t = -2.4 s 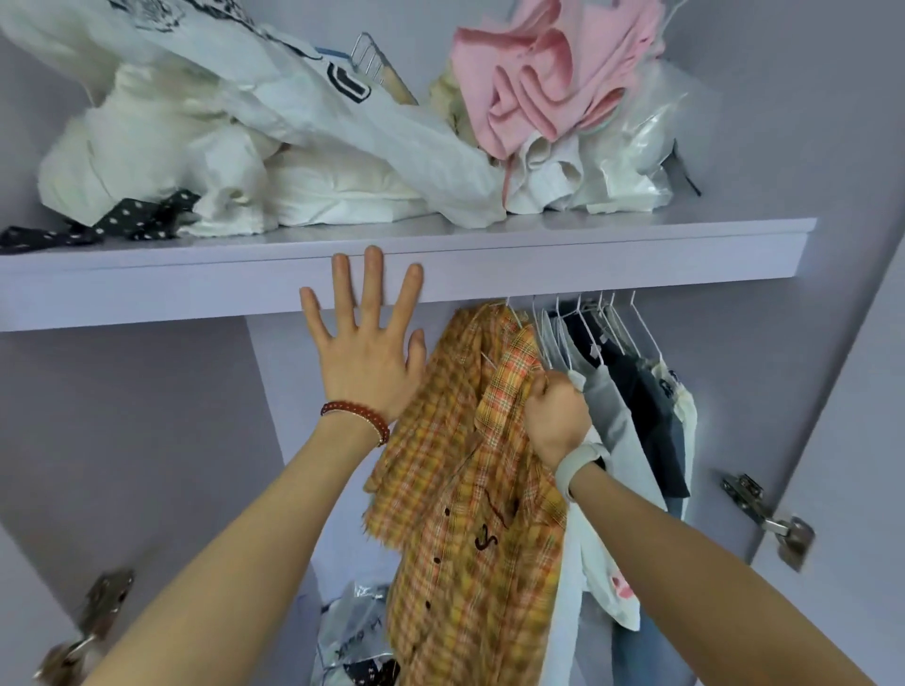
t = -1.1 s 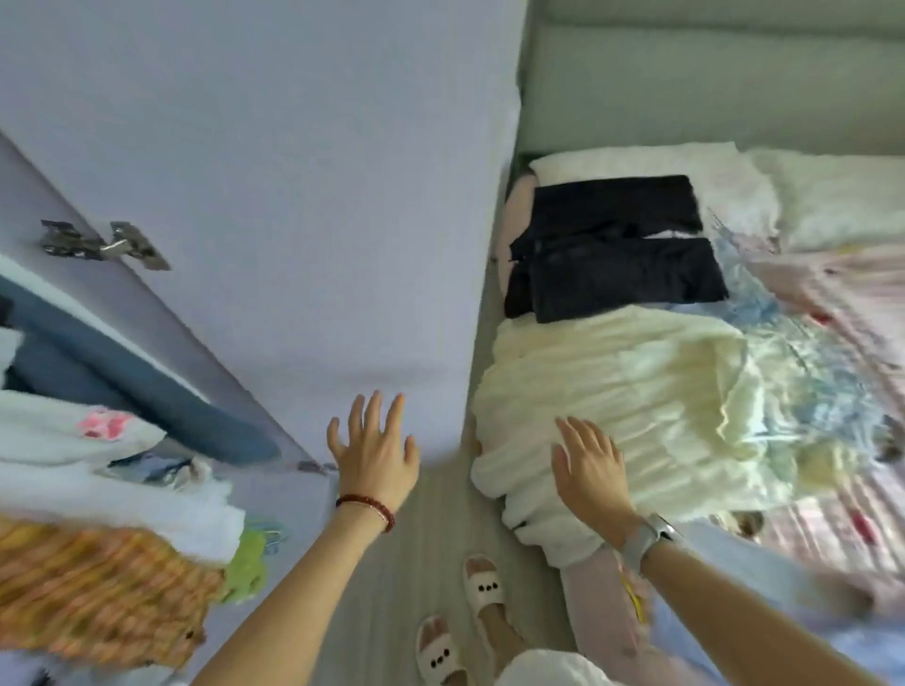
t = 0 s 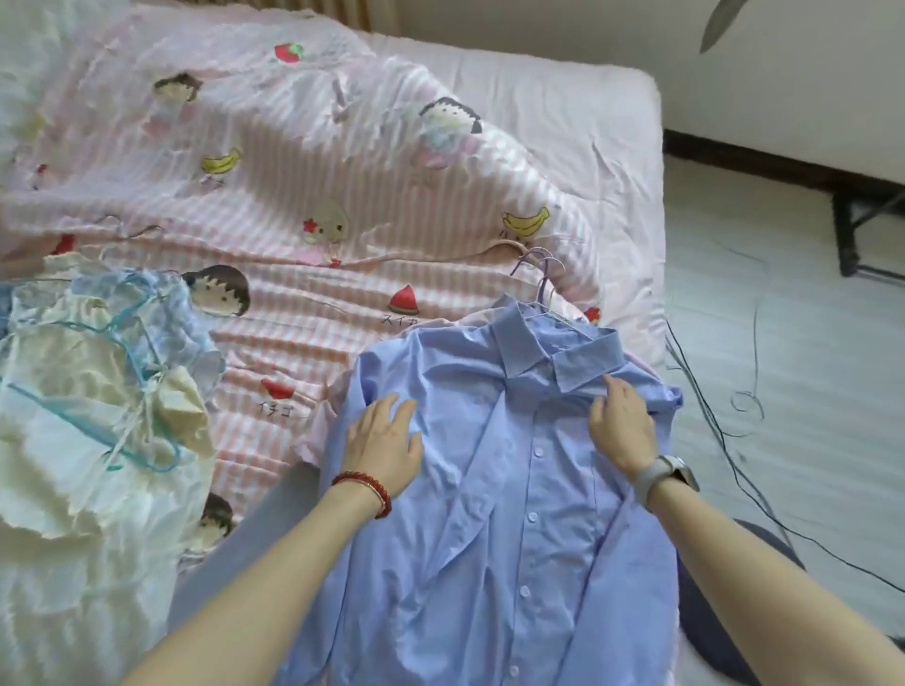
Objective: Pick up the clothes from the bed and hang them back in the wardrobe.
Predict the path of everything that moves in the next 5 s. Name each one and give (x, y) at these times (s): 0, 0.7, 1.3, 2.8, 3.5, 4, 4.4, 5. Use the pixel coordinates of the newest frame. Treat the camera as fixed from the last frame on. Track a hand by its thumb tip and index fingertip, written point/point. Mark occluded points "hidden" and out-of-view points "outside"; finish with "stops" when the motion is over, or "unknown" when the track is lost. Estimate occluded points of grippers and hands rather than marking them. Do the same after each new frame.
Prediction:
blue button-up shirt on hanger: (509, 509) (512, 482) (480, 554) hidden hidden hidden hidden hidden
left hand: (415, 426)/(410, 390) (428, 414)/(425, 383) (388, 376)/(387, 368) unknown
right hand: (600, 400)/(609, 379) (578, 348)/(583, 349) (510, 343)/(512, 349) unknown

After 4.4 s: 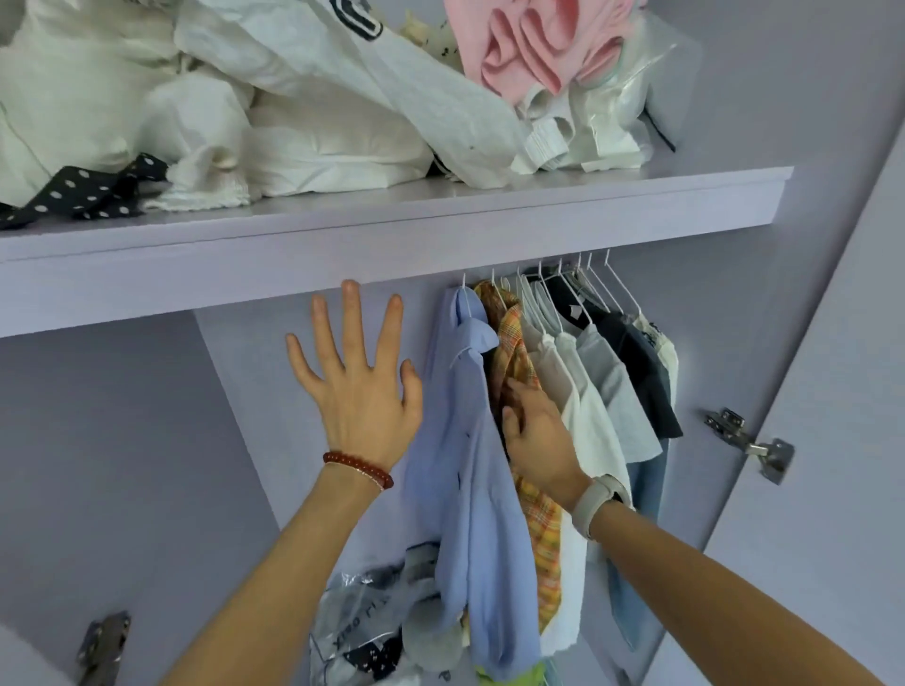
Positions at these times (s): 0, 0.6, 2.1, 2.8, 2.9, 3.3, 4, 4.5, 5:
left hand: (400, 358)/(392, 291) outside unknown
right hand: (508, 409)/(509, 381) outside unknown

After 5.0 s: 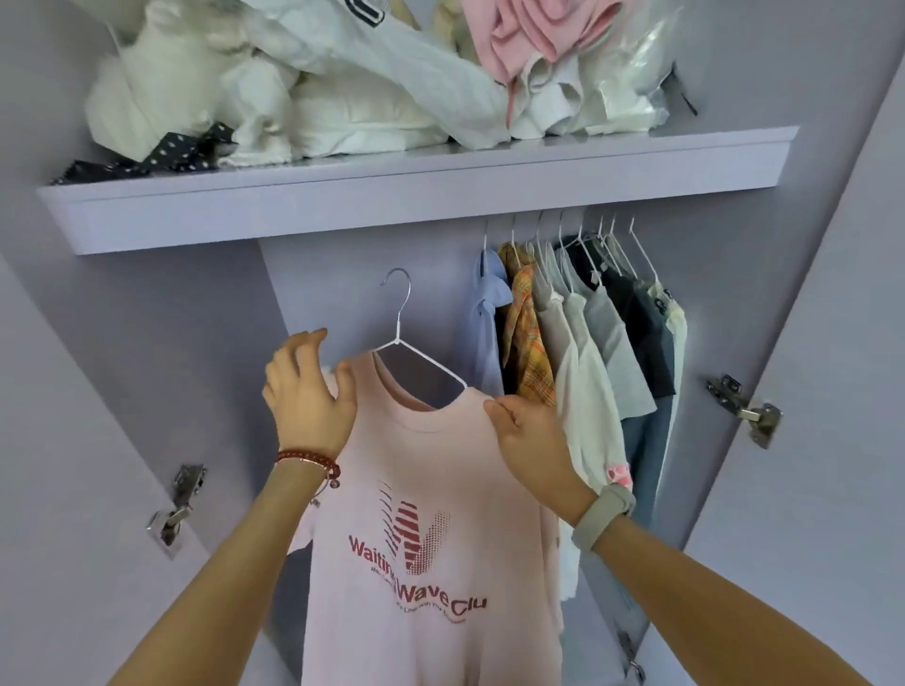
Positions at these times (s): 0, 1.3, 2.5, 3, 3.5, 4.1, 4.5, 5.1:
pink printed T-shirt on hanger: (424, 545) (459, 391) stops
left hand: (341, 363)/(323, 332) (434, 378)/(427, 327) unknown
right hand: (489, 399)/(497, 432) (526, 382)/(534, 355) unknown

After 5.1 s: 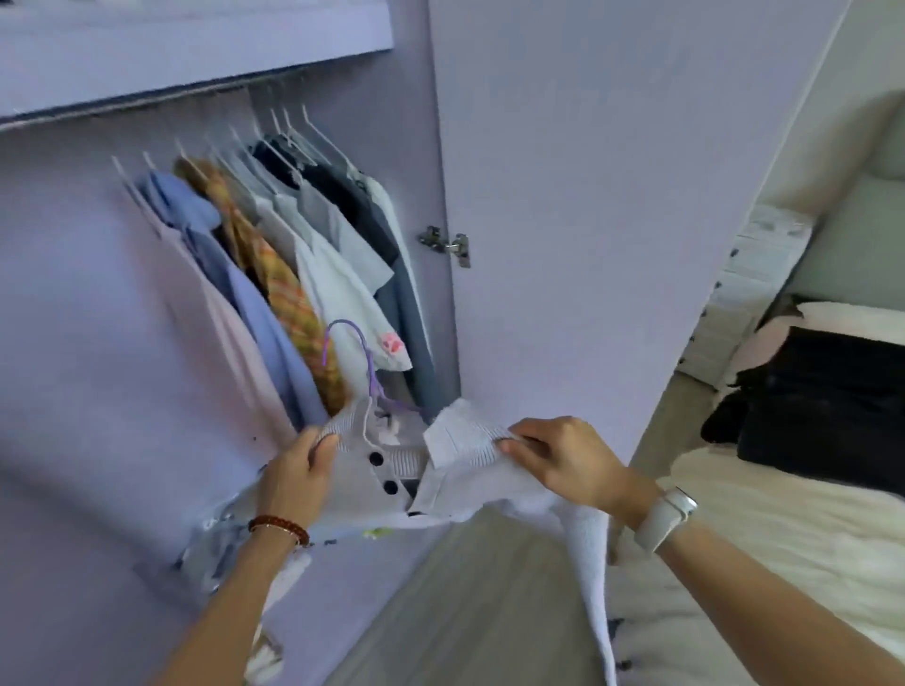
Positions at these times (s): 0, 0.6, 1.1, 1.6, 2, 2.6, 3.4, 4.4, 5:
grey lettered sweater on purple hanger: (431, 481) (260, 526) (207, 384) (202, 346) (194, 349) (225, 358) stops
black trousers on pink hanger: (827, 410) (827, 410) (827, 410) (827, 410) (827, 410) (827, 410) (827, 410) (871, 431) (894, 424)
left hand: (329, 438)/(321, 459) (54, 433)/(32, 443) outside outside outside (251, 332)/(235, 291) (855, 467)/(862, 441) outside outside
right hand: (498, 437)/(525, 457) (242, 379)/(282, 377) (177, 265)/(202, 287) (146, 240)/(163, 240) (150, 236)/(170, 242) (339, 311)/(340, 288) outside outside outside

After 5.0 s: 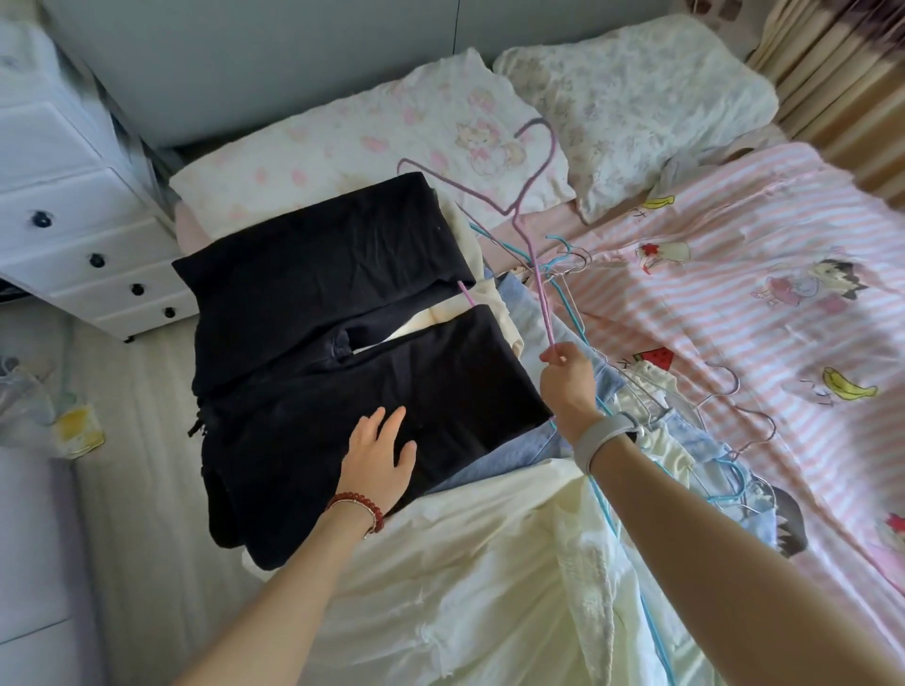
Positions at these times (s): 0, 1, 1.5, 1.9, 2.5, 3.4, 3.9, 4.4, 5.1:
black trousers on pink hanger: (353, 361) outside hidden hidden hidden hidden hidden hidden hidden
right hand: (557, 371)/(540, 355) outside unknown

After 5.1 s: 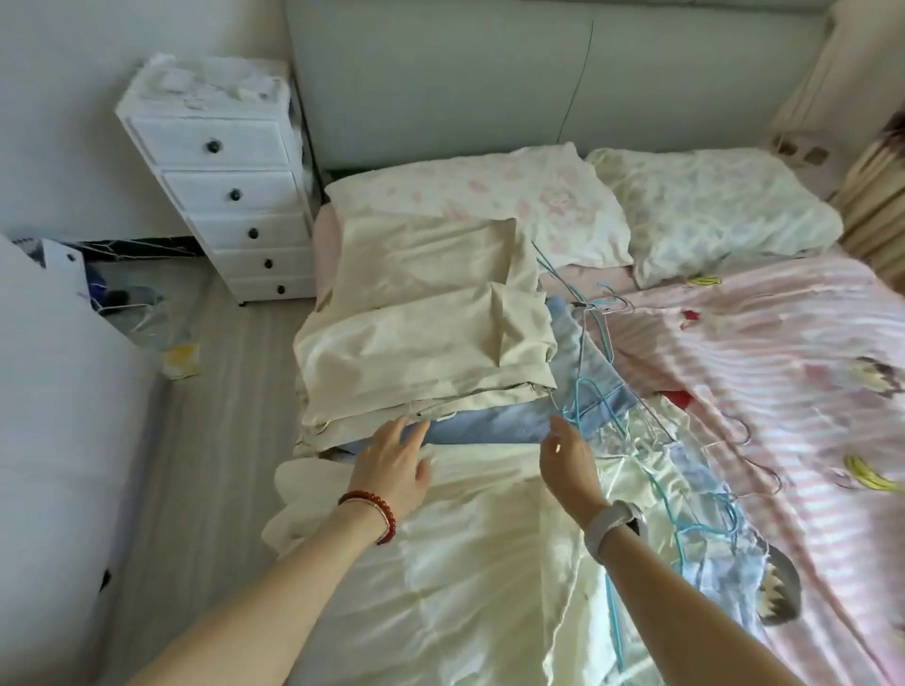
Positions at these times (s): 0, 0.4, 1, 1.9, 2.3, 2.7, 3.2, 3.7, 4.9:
beige trousers on white hanger: (424, 325) (432, 319) (430, 312) (333, 317) (135, 538) hidden hidden hidden hidden
left hand: (424, 452)/(425, 410) (461, 414)/(457, 378) (445, 388)/(444, 380) (114, 213)/(18, 103) unknown
right hand: (552, 439)/(549, 420) (560, 413)/(560, 404) (572, 356)/(558, 346) (438, 169)/(471, 253) unknown

